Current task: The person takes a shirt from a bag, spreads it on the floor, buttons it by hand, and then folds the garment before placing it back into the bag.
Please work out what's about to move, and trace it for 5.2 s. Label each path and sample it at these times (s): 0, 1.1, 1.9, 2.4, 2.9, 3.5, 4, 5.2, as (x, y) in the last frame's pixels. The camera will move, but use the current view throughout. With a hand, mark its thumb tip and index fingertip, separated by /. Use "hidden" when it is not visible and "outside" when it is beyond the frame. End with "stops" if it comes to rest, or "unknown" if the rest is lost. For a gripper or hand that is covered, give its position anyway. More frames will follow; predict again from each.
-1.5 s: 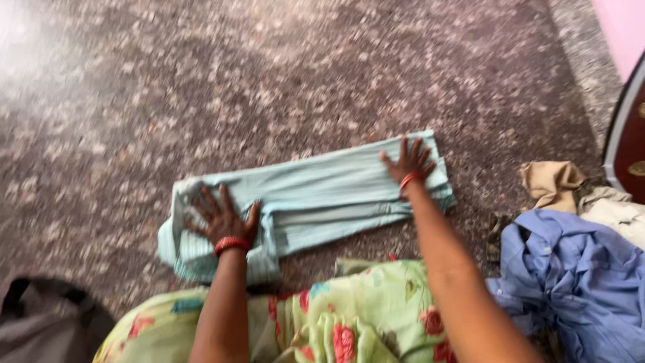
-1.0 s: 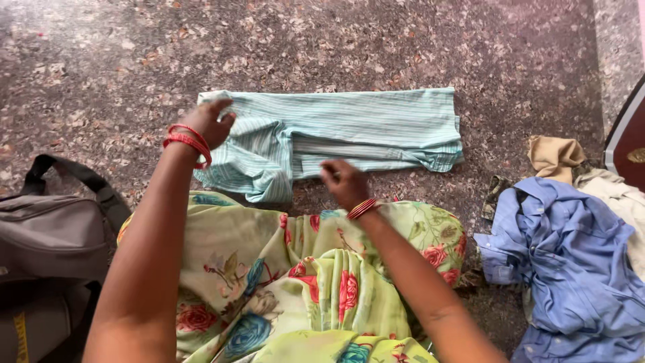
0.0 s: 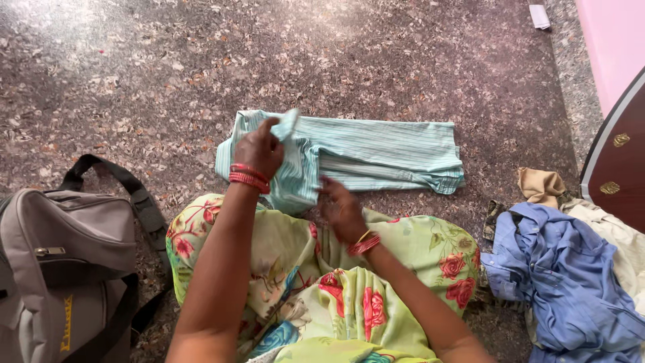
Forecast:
light teal striped shirt: (338, 153) (335, 163) (343, 164) (340, 164) (343, 168) (344, 168) (327, 170) (330, 153)
left hand: (275, 146)/(276, 127) (301, 151)/(291, 153) (283, 162)/(269, 161) (281, 163)/(269, 160) (261, 141)/(247, 147) (225, 113)/(225, 120) (244, 111)/(237, 86) (326, 158)/(315, 132)
right hand: (318, 206)/(317, 186) (449, 139)/(440, 135) (387, 168)/(390, 167) (377, 159)/(390, 144) (396, 168)/(409, 153) (402, 161)/(400, 159) (393, 168)/(400, 160) (433, 156)/(441, 169)

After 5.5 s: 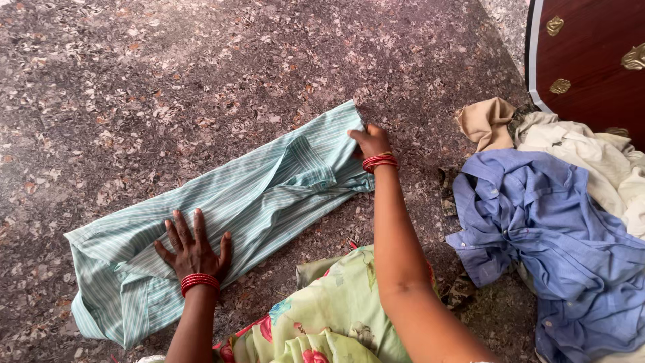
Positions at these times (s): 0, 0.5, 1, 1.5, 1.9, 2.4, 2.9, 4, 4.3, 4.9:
light teal striped shirt: (227, 220) (226, 217) (233, 214) (226, 213) (228, 214) (230, 218) (229, 223) (200, 240) (202, 242) (187, 252)
left hand: (225, 234)/(196, 209) (226, 234)/(195, 209) (233, 236)/(204, 210) (229, 229)/(200, 204) (231, 233)/(202, 206) (232, 233)/(203, 205) (234, 235)/(205, 209) (233, 250)/(204, 210) (234, 241)/(205, 209) (275, 239)/(268, 259)
right hand: (349, 133)/(354, 134) (356, 125)/(371, 119) (360, 117)/(372, 100) (277, 163)/(279, 130) (328, 122)/(330, 113) (349, 154)/(384, 143) (341, 144)/(359, 130) (252, 204)/(253, 173) (265, 261)/(239, 231) (256, 215)/(258, 206)

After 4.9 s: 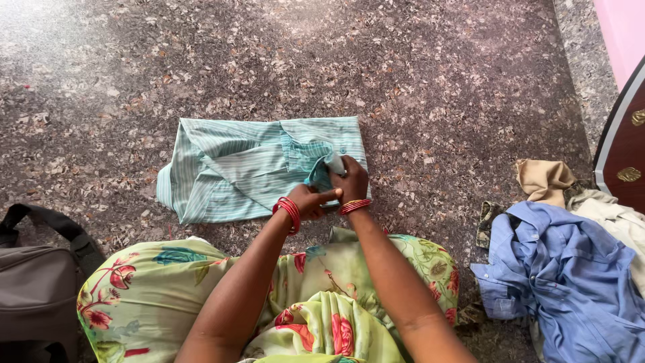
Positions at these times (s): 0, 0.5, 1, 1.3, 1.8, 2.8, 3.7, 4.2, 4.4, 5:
light teal striped shirt: (268, 169) (269, 164) (271, 166) (269, 167) (274, 168) (272, 168) (275, 169) (276, 167) (273, 168) (270, 149)
left hand: (339, 192)/(323, 207) (295, 170)/(292, 161) (322, 165)/(326, 144) (320, 173)/(313, 146) (319, 172)/(312, 145) (319, 172)/(310, 146) (319, 170)/(310, 145) (319, 168)/(310, 143) (319, 167)/(309, 143) (313, 151)/(305, 126)
right hand: (332, 167)/(336, 161) (323, 183)/(309, 163) (331, 206)/(321, 202) (334, 155)/(344, 137) (327, 161)/(342, 139) (327, 160)/(342, 138) (325, 158)/(341, 136) (326, 156)/(341, 135) (326, 153)/(340, 131) (308, 219)/(309, 189)

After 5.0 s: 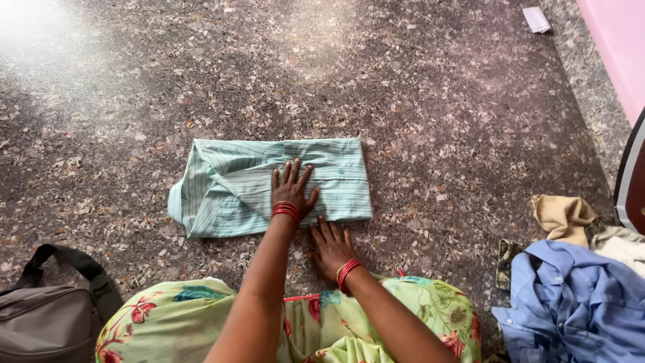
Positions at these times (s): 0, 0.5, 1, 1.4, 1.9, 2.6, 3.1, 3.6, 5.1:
light teal striped shirt: (274, 186) (277, 193) (300, 186) (309, 178) (319, 179) (324, 191) (312, 224) (302, 216) (301, 213)
left hand: (315, 186)/(308, 163) (312, 165)/(283, 155) (228, 216)/(223, 206) (258, 225)/(275, 196) (272, 245)/(293, 211) (289, 248)/(300, 223) (270, 218)/(272, 228) (259, 202)/(234, 197) (266, 193)/(258, 197)
right hand: (311, 254)/(312, 223) (339, 225)/(341, 199) (344, 229)/(367, 218) (345, 235)/(357, 234) (361, 225)/(369, 219) (377, 240)/(387, 212) (384, 204)/(365, 205) (347, 194)/(355, 192) (336, 191)/(337, 193)

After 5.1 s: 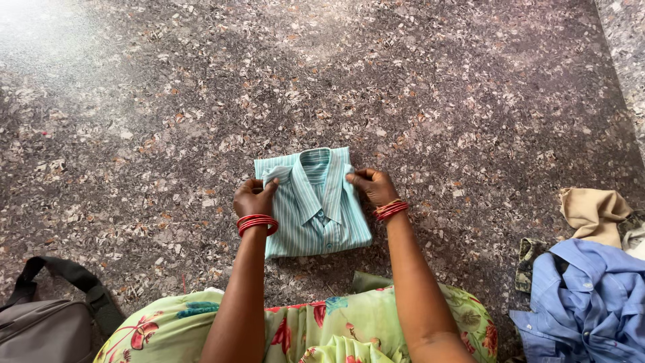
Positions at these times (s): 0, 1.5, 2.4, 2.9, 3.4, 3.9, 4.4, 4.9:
light teal striped shirt: (312, 204) (304, 194) (309, 194) (328, 222) (325, 236) (330, 243) (310, 229) (314, 228)
left hand: (275, 183)/(267, 187) (300, 213)/(308, 198) (288, 198)/(260, 190) (277, 208)/(260, 200) (293, 210)/(276, 211) (282, 208)/(277, 201) (314, 227)/(295, 207) (336, 245)/(305, 211)
right hand: (350, 179)/(351, 180) (316, 196)/(317, 190) (339, 190)/(362, 178) (371, 204)/(379, 202) (352, 208)/(367, 198) (377, 212)/(382, 206) (355, 188)/(361, 182) (309, 215)/(322, 182)

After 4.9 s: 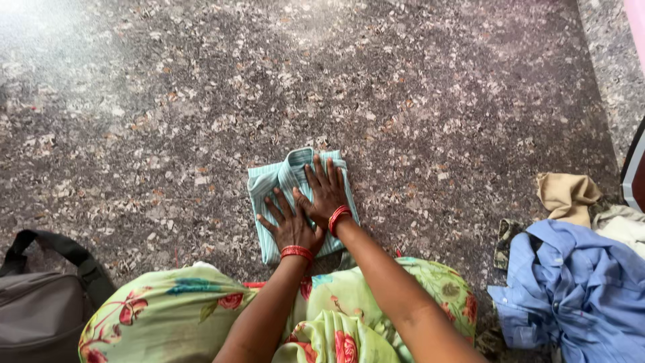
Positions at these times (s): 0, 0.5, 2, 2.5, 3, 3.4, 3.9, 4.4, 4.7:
light teal striped shirt: (301, 207) (305, 200) (310, 207) (318, 207) (315, 199) (310, 196) (298, 195) (299, 203) (299, 215)
left hand: (322, 222)/(292, 190) (325, 213)/(295, 182) (290, 226)/(281, 216) (276, 216)/(261, 210) (304, 199)/(286, 176) (300, 194)/(285, 171) (262, 193)/(228, 186) (267, 228)/(252, 223) (272, 234)/(257, 229)
right hand: (296, 193)/(309, 163) (300, 185)/(313, 155) outside (331, 224)/(331, 207) (313, 201)/(323, 175) (308, 197)/(311, 171) (336, 188)/(352, 169) (331, 225)/(355, 201) (325, 236)/(343, 220)

